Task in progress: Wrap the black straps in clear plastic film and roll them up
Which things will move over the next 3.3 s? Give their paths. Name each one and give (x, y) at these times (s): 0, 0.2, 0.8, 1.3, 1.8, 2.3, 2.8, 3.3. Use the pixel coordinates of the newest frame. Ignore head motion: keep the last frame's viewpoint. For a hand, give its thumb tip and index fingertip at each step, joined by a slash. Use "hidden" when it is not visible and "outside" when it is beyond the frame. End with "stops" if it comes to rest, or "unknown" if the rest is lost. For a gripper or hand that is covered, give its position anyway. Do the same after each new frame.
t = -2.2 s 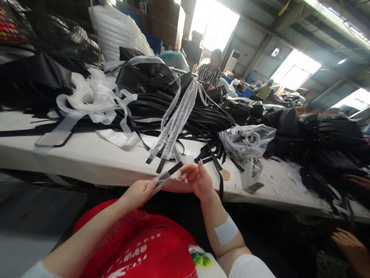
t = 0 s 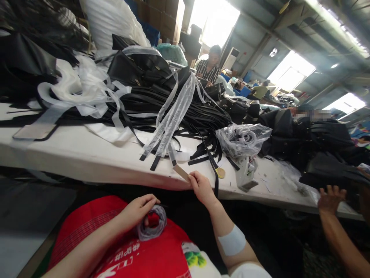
small white paper strip: (181, 172) (168, 196) (154, 230) (157, 213) (157, 213) (155, 210) (158, 205) (158, 207)
left hand: (159, 199)/(159, 205) (155, 201)/(153, 205) (155, 200)/(156, 206) (154, 199)/(154, 206) (153, 199)/(153, 205) (157, 203)/(159, 208) (160, 210)/(162, 211) (162, 208)/(159, 211)
right hand: (189, 176)/(186, 177) (178, 197)/(172, 193) (163, 220)/(170, 222) (163, 208)/(170, 214) (159, 216)/(165, 214) (155, 204)/(158, 204) (158, 202)/(159, 206) (161, 205)/(164, 206)

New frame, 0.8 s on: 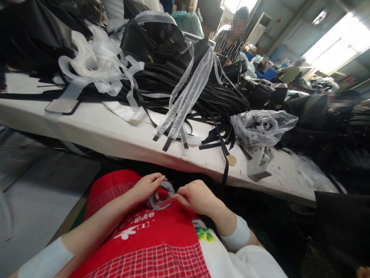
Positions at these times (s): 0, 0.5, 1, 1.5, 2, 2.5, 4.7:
black strap in clear film: (161, 195) (161, 195) (160, 194) (163, 196) (165, 198) (166, 198) (182, 186)
small white paper strip: (166, 202) (168, 189) (168, 189) (167, 186) (170, 182) (170, 184) (180, 183)
left hand: (167, 177)/(167, 182) (166, 177)/(166, 182) (165, 176)/(165, 182) (169, 180)/(170, 185) (172, 186)/(173, 188) (173, 185)/(170, 187) (184, 178)/(183, 175)
right hand: (174, 195)/(180, 198) (175, 185)/(181, 191) (170, 191)/(176, 191) (166, 180)/(169, 181) (169, 180)/(170, 184) (172, 182)/(174, 184) (245, 174)/(244, 179)

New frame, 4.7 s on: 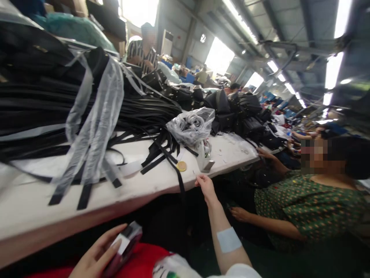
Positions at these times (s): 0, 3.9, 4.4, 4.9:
black strap in clear film: (125, 246) (201, 121) (187, 128) hidden
black strap in clear film: hidden hidden (101, 134) (92, 143)
right hand: (195, 176)/(196, 180) (201, 129)/(202, 121) (185, 132)/(183, 127) (86, 157)/(95, 159)

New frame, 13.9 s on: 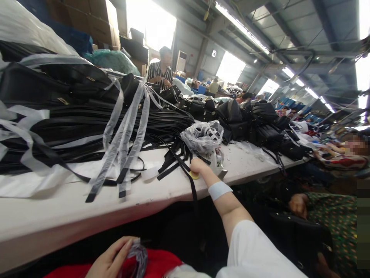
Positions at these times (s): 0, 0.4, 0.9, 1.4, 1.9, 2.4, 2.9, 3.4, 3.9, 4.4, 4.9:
black strap in clear film: (136, 259) (130, 268) (130, 270) (127, 270) (127, 270) (127, 270) (125, 273) (126, 273) (125, 272) (125, 275) (125, 275)
small white paper strip: hidden hidden (163, 180) (160, 180) (160, 180) (163, 176) (149, 194) stops
left hand: (134, 243)/(137, 242) (132, 242)/(137, 244) (131, 242)/(136, 244) (129, 242)/(134, 244) (128, 241)/(134, 243) (128, 242)/(134, 245) (129, 243)/(135, 245) (129, 243)/(134, 245) (129, 243)/(135, 245) (129, 244)/(134, 247) (128, 245)/(133, 248)
right hand: (192, 167)/(192, 167) (194, 162)/(189, 155) (169, 189)/(168, 184) (168, 185)/(167, 184) (168, 184)/(167, 184) (170, 181)/(170, 181) (158, 192)/(156, 190) (157, 196)/(157, 194) (158, 195)/(157, 195) (158, 193)/(158, 195) (156, 195)/(161, 196)

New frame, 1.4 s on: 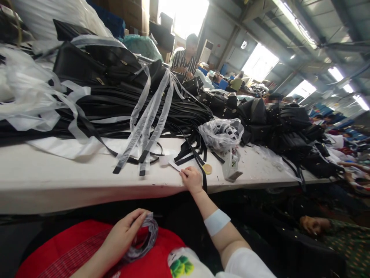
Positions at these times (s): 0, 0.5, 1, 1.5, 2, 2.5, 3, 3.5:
small white paper strip: (175, 167) (175, 167) (178, 164) (165, 177) stops
right hand: (182, 173)/(181, 172) (182, 172)/(181, 173) (184, 170)/(183, 170) (173, 178)/(171, 175) (171, 181)/(171, 179) (172, 180)/(172, 180) (173, 178)/(173, 181) (171, 180)/(174, 182)

